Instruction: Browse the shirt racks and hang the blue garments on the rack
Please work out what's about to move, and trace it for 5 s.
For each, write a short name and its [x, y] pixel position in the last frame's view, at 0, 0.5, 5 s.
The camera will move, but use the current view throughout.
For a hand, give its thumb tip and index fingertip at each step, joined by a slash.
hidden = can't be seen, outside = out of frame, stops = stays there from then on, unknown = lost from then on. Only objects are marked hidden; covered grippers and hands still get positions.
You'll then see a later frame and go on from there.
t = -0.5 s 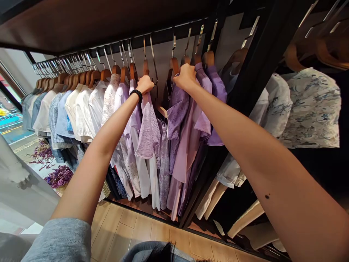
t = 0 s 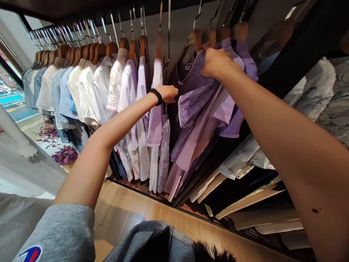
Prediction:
dark purple patterned blouse: [194, 98] [189, 99] [182, 88]
left hand: [171, 103]/[172, 102] [175, 111]/[171, 104] unknown
right hand: [203, 75]/[207, 58] [189, 84]/[199, 79] [185, 62]/[184, 52]

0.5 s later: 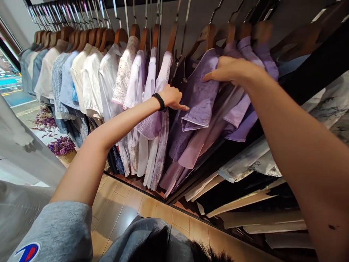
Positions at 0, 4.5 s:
dark purple patterned blouse: [198, 98] [196, 85]
right hand: [201, 82]/[211, 78] [203, 58]/[203, 46]

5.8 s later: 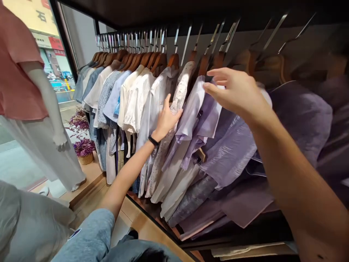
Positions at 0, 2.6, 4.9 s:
white floral blouse with pink trim: [179, 95] [183, 105] hidden
left hand: [179, 110]/[171, 97] [197, 86]/[193, 75] [101, 181]/[105, 177]
right hand: [204, 87]/[205, 74] [205, 72]/[204, 68] [134, 171]/[132, 170]

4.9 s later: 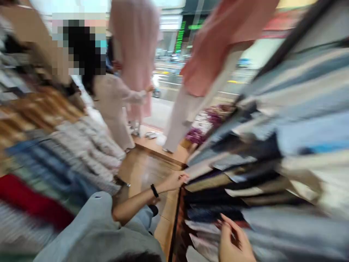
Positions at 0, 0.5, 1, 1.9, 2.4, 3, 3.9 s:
blue tie-dye shirt: [325, 140] [325, 140] [325, 140] [325, 140] [325, 140] outside outside
left hand: [184, 177]/[189, 178] [142, 138]/[146, 133] [126, 129]/[127, 125] [166, 121]/[167, 124] [320, 116]/[335, 120] outside unknown

